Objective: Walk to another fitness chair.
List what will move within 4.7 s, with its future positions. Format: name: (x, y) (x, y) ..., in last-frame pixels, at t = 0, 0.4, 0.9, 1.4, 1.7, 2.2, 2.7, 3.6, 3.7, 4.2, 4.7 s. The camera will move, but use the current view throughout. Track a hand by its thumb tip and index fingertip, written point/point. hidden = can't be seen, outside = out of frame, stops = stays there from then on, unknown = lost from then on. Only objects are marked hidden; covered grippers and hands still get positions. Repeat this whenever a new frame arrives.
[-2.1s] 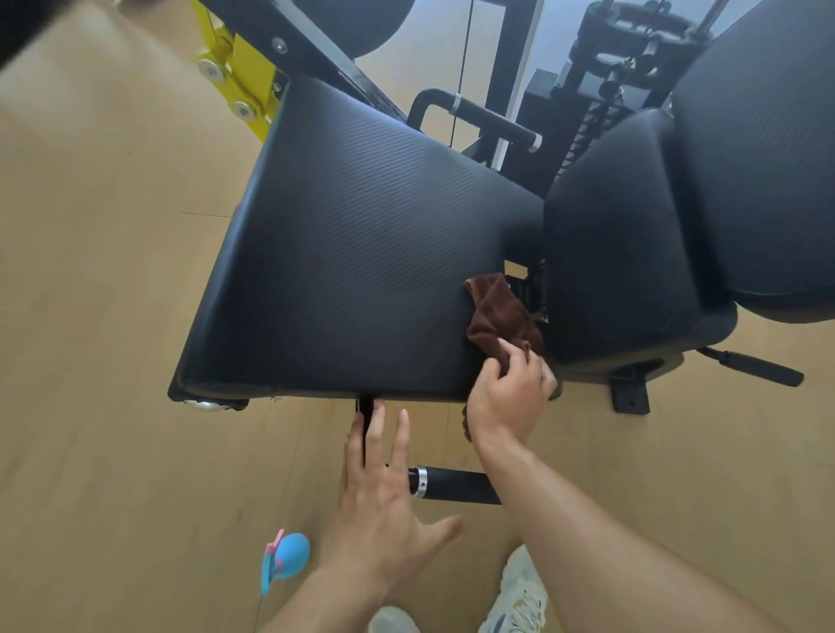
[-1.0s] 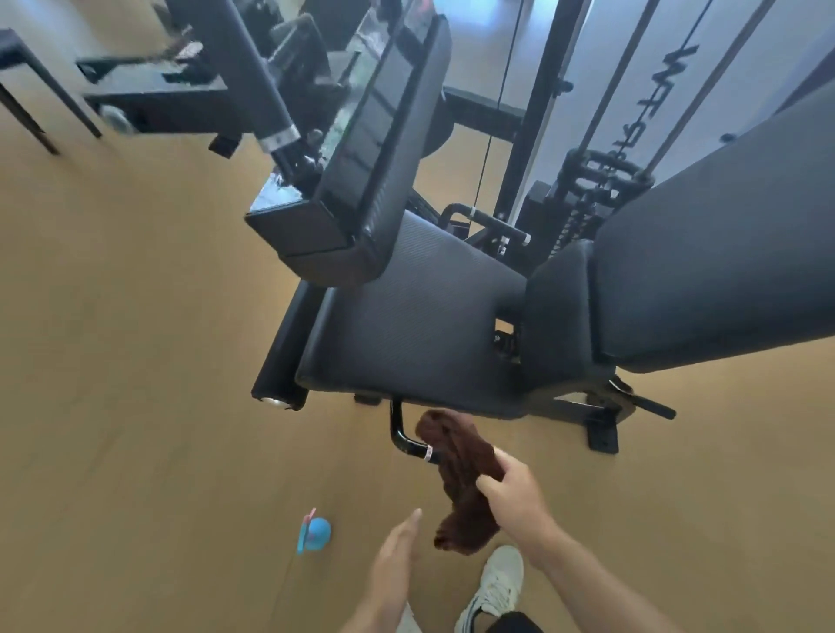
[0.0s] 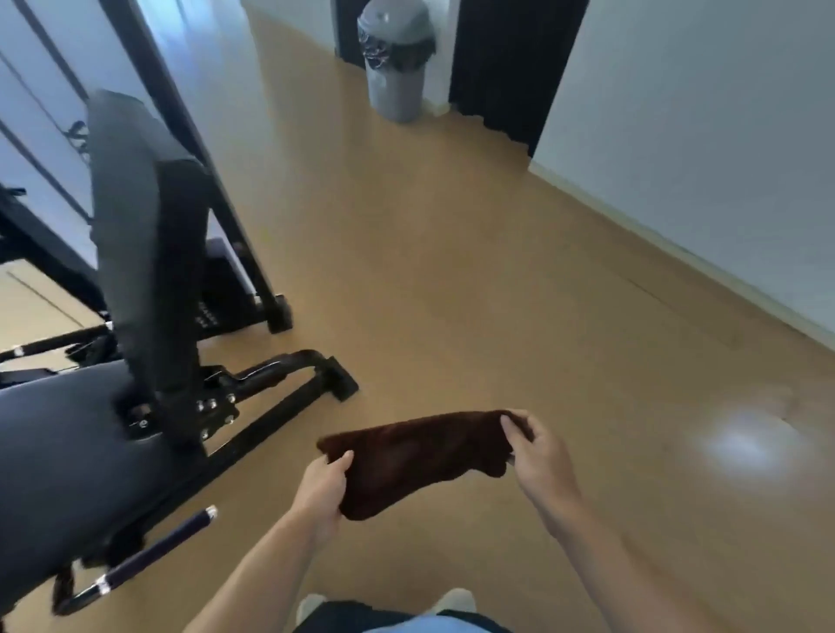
brown towel: (417, 457) (618, 441) (790, 422) outside outside outside outside outside outside hidden hidden
left hand: (351, 453)/(353, 456) (620, 398)/(628, 414) (806, 412)/(797, 422) outside outside outside outside outside outside unknown
right hand: (506, 418)/(494, 420) (683, 461)/(686, 433) (833, 455)/(825, 401) outside outside outside outside unknown

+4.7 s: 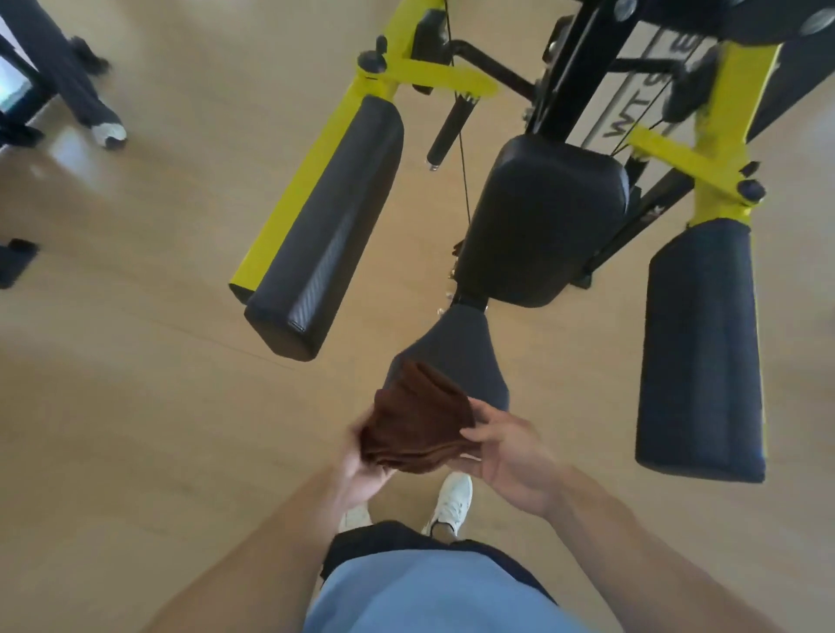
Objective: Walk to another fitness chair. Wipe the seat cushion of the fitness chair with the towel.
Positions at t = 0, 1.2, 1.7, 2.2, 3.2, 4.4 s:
brown towel: (417, 420) (432, 389) (445, 357) (432, 360) (428, 355) (439, 320)
left hand: (379, 404)/(403, 411) (406, 379)/(391, 357) (417, 341)/(417, 332) (405, 361)/(403, 342) (408, 375)/(406, 348) (406, 356)/(393, 352)
right hand: (462, 436)/(440, 406) (415, 394)/(437, 372) (427, 348)/(430, 329) (413, 362)/(424, 328) (422, 350)/(425, 329) (436, 311)/(428, 301)

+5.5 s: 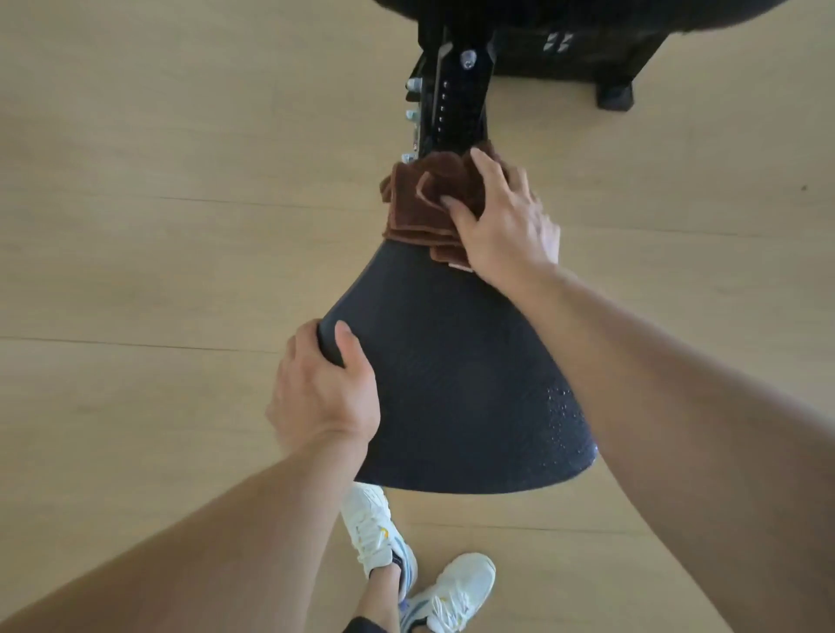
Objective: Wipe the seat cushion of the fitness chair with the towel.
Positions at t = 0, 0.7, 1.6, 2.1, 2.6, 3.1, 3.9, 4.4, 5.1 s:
brown towel: (441, 205) (536, 417) (540, 445) (503, 426) (510, 446) (500, 439) (408, 425) (379, 401) (395, 299)
left hand: (332, 324)/(324, 328) (331, 326)/(317, 330) (330, 326)/(319, 332) (330, 324)/(318, 334) (333, 323)/(315, 322) (336, 328)/(314, 300) (250, 400)/(266, 368) (228, 420)/(253, 400) (279, 334)/(268, 316)
right hand: (449, 195)/(478, 149) (525, 438)/(565, 376) (523, 509)/(517, 445) (462, 538)/(437, 418) (440, 487)/(481, 381) (452, 497)/(459, 408) (321, 475)/(346, 382) (285, 395)/(323, 322) (355, 228)/(374, 213)

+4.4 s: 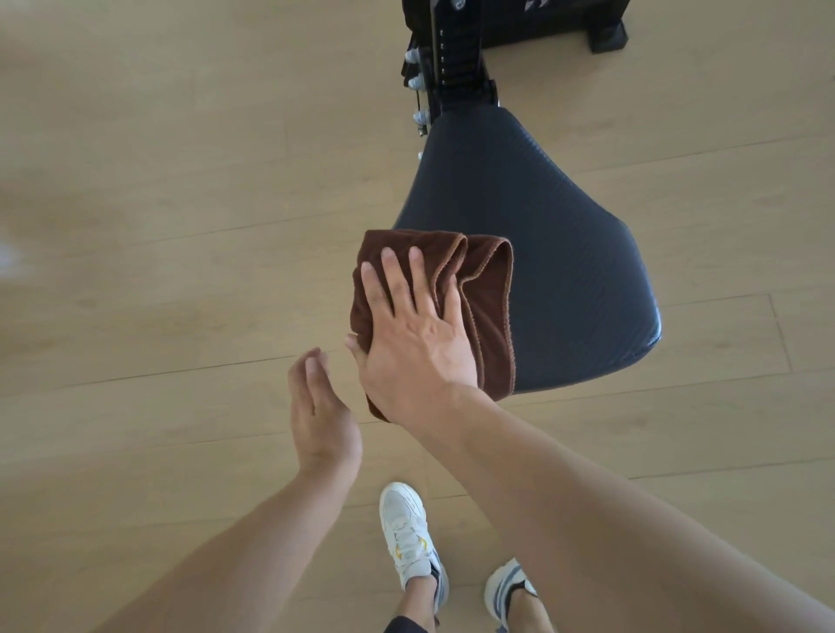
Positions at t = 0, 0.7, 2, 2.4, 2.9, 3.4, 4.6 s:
brown towel: (437, 317) (432, 235) (512, 227) (534, 270) (472, 173) (488, 223) (516, 263)
left hand: (306, 365)/(323, 350) (338, 266)/(324, 266) (375, 249)/(336, 257) (376, 255)/(342, 264) (373, 259)/(346, 264) (372, 257)/(350, 264) (359, 250)/(338, 255)
right hand: (353, 324)/(373, 254) (385, 170)/(399, 160) (532, 203)/(532, 162) (556, 204)/(586, 176) (473, 115)/(484, 94) (486, 204)/(485, 171) (539, 241)/(538, 198)

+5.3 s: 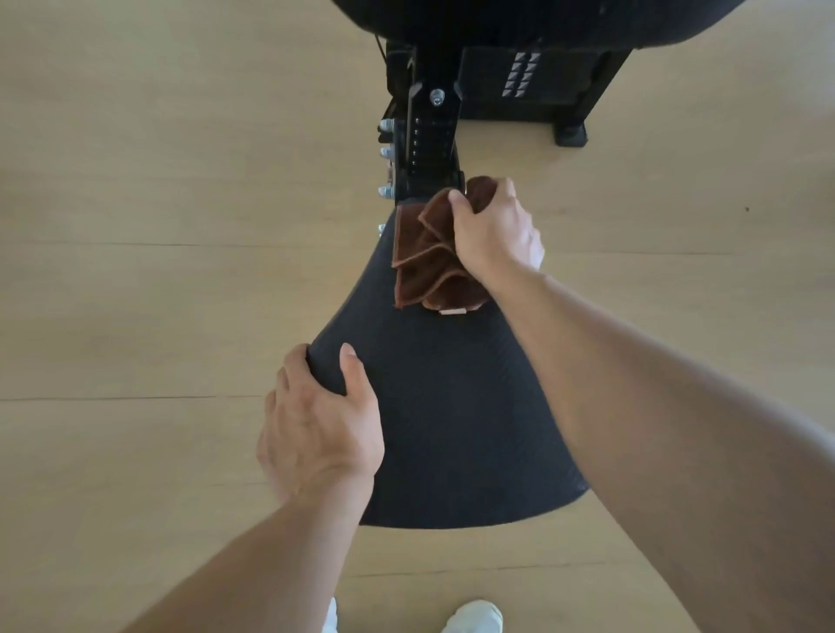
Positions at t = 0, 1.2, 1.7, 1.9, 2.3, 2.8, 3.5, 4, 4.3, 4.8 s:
brown towel: (441, 248) (376, 289) (337, 437) (415, 457) (516, 456) (487, 357) (476, 343) (447, 299) (446, 323) (416, 457)
left hand: (341, 346)/(308, 348) (307, 352)/(302, 358) (184, 475)/(197, 465) (225, 401)/(241, 398) (371, 360)/(315, 332) (373, 369)/(315, 338) (376, 373)/(320, 341) (377, 372)/(320, 339) (369, 370)/(321, 338) (303, 378)/(306, 341)
right hand: (457, 190)/(482, 203) (314, 273)/(345, 253) (259, 516)/(265, 460) (372, 533)/(366, 482) (512, 457)/(527, 418) (523, 283)/(538, 294) (458, 330)/(463, 285) (401, 295)/(429, 228) (420, 319)/(408, 270) (357, 508)/(338, 443)

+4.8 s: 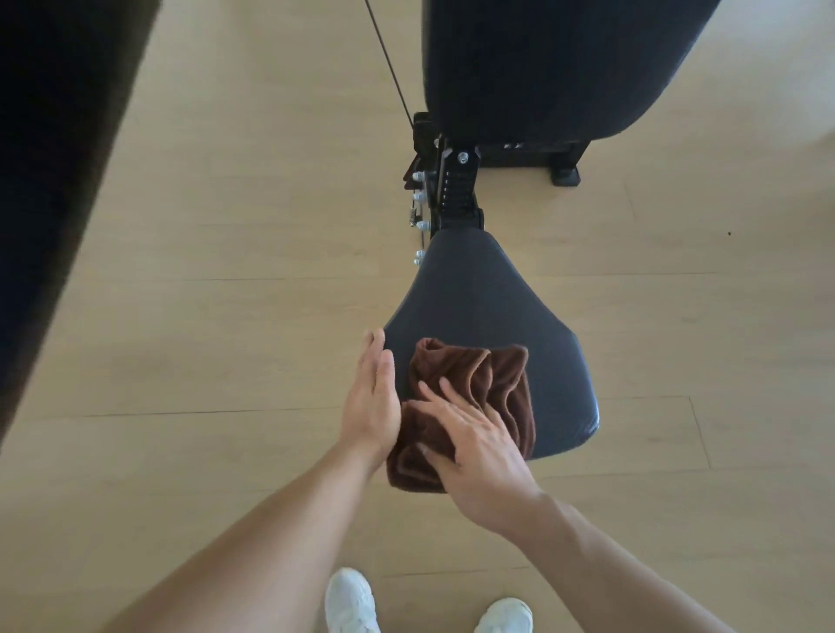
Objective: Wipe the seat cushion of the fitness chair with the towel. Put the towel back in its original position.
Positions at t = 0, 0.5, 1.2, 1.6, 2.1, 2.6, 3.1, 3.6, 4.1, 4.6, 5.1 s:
brown towel: (463, 407) outside outside hidden outside outside outside outside outside outside outside
left hand: (379, 354)/(375, 333) outside/(425, 617) unknown
right hand: (422, 445)/(406, 399) outside outside outside outside outside unknown

